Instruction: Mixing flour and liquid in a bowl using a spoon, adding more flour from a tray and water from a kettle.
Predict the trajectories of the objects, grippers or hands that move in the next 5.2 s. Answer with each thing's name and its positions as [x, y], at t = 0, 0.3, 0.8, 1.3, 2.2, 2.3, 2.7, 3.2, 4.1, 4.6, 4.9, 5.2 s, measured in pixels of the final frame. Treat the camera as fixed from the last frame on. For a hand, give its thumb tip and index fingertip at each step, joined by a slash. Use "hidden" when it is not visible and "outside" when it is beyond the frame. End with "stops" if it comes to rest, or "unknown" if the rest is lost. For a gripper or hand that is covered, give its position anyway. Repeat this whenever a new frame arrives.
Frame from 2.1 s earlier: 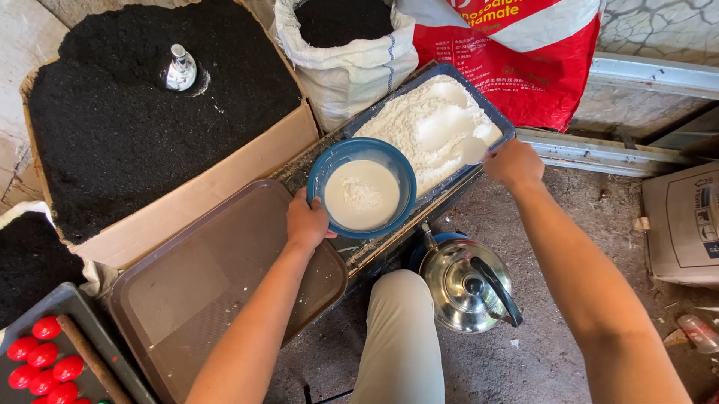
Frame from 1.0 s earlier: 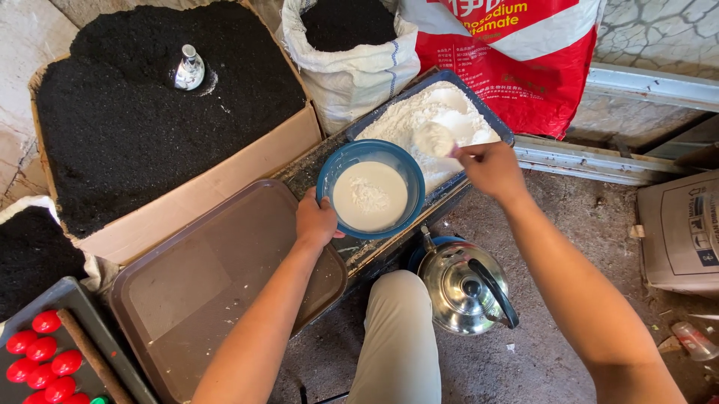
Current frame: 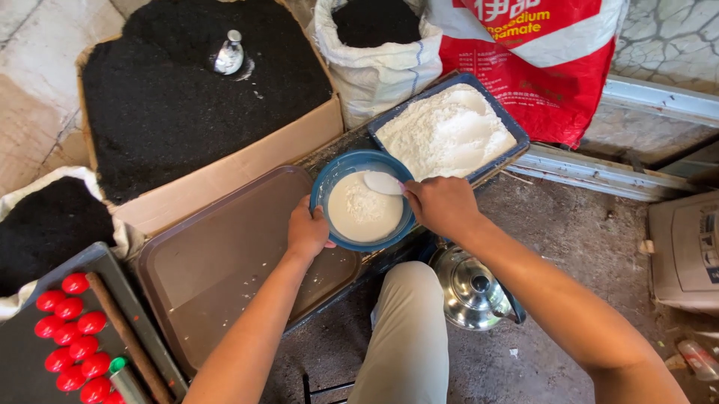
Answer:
round blue bowl: [364, 201] [335, 228] [291, 282] [278, 288] [265, 289] [265, 289] [265, 283] [269, 282] [274, 279] [251, 293] [261, 284] [262, 283]
pink plastic spoon: [395, 187] [360, 214] [325, 254] [305, 270] [299, 271] [297, 272] [292, 269] [298, 252] [291, 258] [292, 262] stops
left hand: [317, 206]/[313, 199] [288, 233]/[286, 225] [242, 289]/[245, 278] [233, 301]/[237, 287] [222, 306]/[224, 292] [223, 306]/[225, 292] [224, 301]/[226, 288] [232, 311]/[226, 302] [223, 282]/[223, 271] [219, 322]/[215, 306] [220, 312]/[221, 297] [220, 309]/[220, 293]
right hand: [412, 195]/[410, 191] [377, 222]/[375, 218] [338, 263]/[344, 262] [314, 278]/[321, 279] [306, 270]/[314, 274] [302, 271]/[309, 273] [298, 267]/[304, 268] [317, 256]/[326, 261] [301, 256]/[311, 259] [304, 257]/[313, 260] [295, 261]/[307, 266] [298, 263]/[306, 265]

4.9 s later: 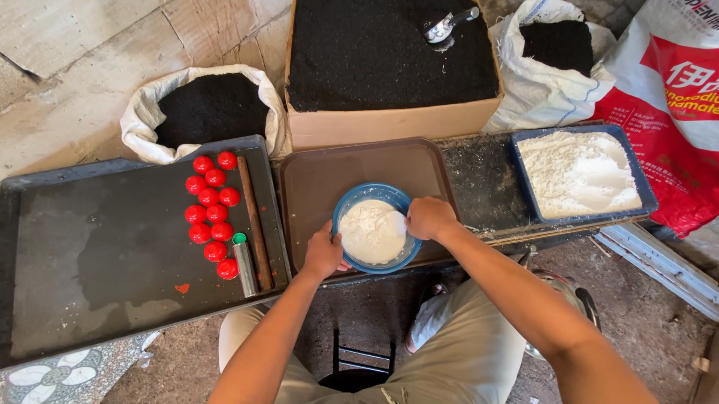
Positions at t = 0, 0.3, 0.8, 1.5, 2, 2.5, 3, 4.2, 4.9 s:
pink plastic spoon: [403, 222] [404, 225] [398, 224] [379, 225] [399, 204] [391, 212] [394, 207] [388, 205] [396, 207]
left hand: [338, 235]/[335, 224] [339, 232]/[335, 221] [342, 235]/[337, 224] [340, 221]/[339, 209] [340, 235]/[333, 225] [340, 222]/[341, 208] [333, 237]/[328, 224] [329, 219]/[332, 205] [333, 224]/[334, 211]
right hand: [411, 222]/[417, 231] [411, 225]/[413, 231] [405, 224]/[404, 227] [391, 228]/[396, 234] [414, 218]/[413, 216] [408, 218]/[400, 216] [412, 220]/[413, 223] [410, 214]/[403, 214] [420, 219]/[421, 224]

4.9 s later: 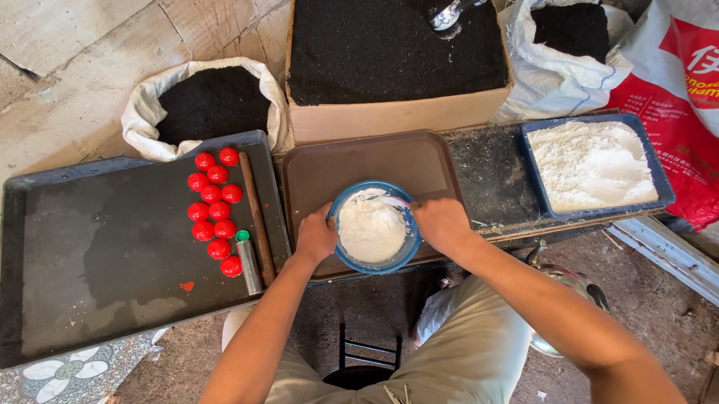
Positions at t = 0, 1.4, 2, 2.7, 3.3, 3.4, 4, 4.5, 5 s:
round blue bowl: [375, 227] [374, 227] [376, 228] [378, 230] [376, 232] [376, 231] [383, 231] [385, 230] [401, 231]
pink plastic spoon: [400, 203] [392, 212] [400, 214] [413, 222] [406, 221] [400, 219] [417, 221] [420, 220] [436, 222]
left hand: [336, 222]/[336, 208] [334, 227]/[331, 212] [333, 228]/[332, 212] [334, 230]/[333, 216] [338, 232]/[333, 216] [337, 231]/[333, 216] [342, 231]/[339, 217] [346, 228]/[343, 221] [371, 232]/[363, 220]
right hand: [425, 216]/[426, 221] [395, 217]/[393, 216] [422, 222]/[427, 227] [423, 222]/[426, 235] [425, 233]/[429, 237] [423, 235]/[417, 229] [428, 228]/[433, 234] [432, 222]/[438, 232] [443, 220]/[447, 218]

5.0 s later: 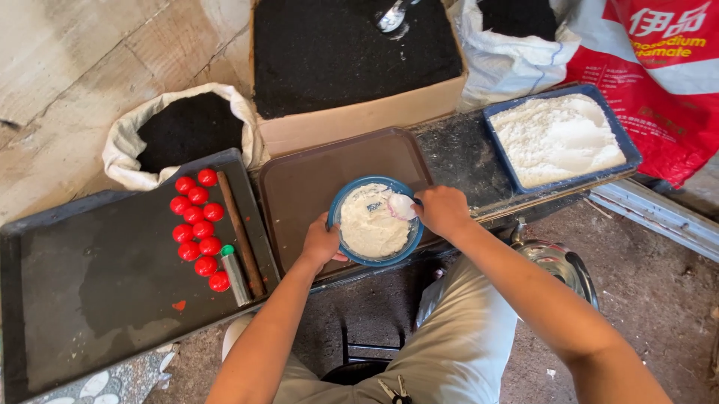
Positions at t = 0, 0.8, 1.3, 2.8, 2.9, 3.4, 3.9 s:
round blue bowl: [375, 221] [439, 199] [471, 196] [483, 196] stops
pink plastic spoon: [410, 209] [490, 198] [522, 197] [527, 194] [527, 194] [531, 194] [533, 195]
steel kettle with black handle: [550, 277] [550, 277] [550, 269] [626, 268] [630, 267] [640, 269] [641, 267]
left hand: [345, 224]/[339, 215] [400, 199]/[392, 189] [432, 194]/[424, 185] [444, 198]/[444, 190] stops
right hand: [415, 206]/[420, 204] [561, 242]/[577, 237] [556, 259]/[562, 276] [632, 232]/[665, 268] [632, 226]/[673, 266] [629, 223]/[662, 249] [621, 217]/[653, 242]

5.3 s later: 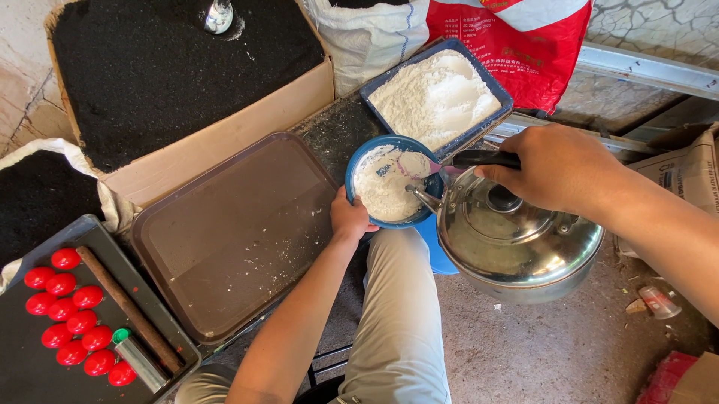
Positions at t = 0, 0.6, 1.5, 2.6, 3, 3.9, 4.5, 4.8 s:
round blue bowl: [393, 182] [395, 184] [390, 182] [391, 181] [395, 183] [393, 182] [384, 180] [376, 176]
pink plastic spoon: [433, 167] [431, 168] [429, 167] [431, 168] [436, 171] [433, 171] [424, 166] [417, 160]
steel kettle with black handle: [518, 228] [508, 226] [515, 229] [535, 244] [535, 235] [515, 232] [510, 229] [510, 237]
left hand: [357, 196]/[353, 185] [358, 199]/[357, 188] [353, 198]/[351, 186] [353, 199]/[348, 187] [359, 200]/[351, 187] [355, 197]/[347, 187] [349, 199]/[343, 187] [340, 197]/[334, 185]
right hand: [480, 170]/[511, 174] [466, 169]/[476, 159] [482, 171]/[511, 182] [521, 194]/[561, 212] [498, 175]/[539, 189] [474, 169]/[493, 166] [508, 185]/[542, 202] [533, 206]/[555, 221]

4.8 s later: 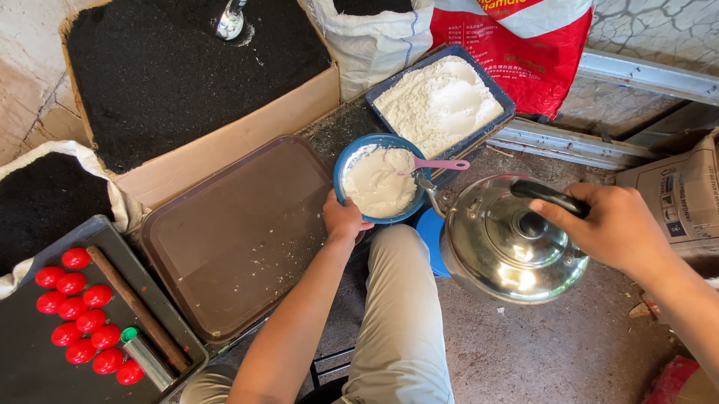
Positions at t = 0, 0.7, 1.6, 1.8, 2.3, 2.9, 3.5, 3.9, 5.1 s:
round blue bowl: [382, 178] [364, 177] [366, 177] [366, 177] [365, 179] [365, 182] [364, 182] [358, 180] [243, 270]
pink plastic spoon: [422, 163] [404, 161] [407, 163] [407, 163] [404, 164] [404, 168] [404, 169] [396, 165] [277, 234]
steel kettle with black handle: [516, 237] [488, 246] [471, 241] [468, 239] stops
left hand: [346, 199]/[340, 187] [330, 201]/[322, 189] [329, 197]/[320, 189] [329, 197]/[319, 189] [329, 196]/[318, 189] [328, 201]/[320, 192] [325, 201]/[317, 192] [319, 200]/[311, 192] [212, 295]/[207, 282]
right hand: [538, 207]/[560, 222] [512, 231]/[528, 254] [485, 229]/[498, 240] [480, 229]/[494, 240] [478, 234]/[492, 243] [475, 228]/[488, 238] [478, 186]/[497, 183] [404, 169]/[417, 155] [294, 229]/[300, 231]

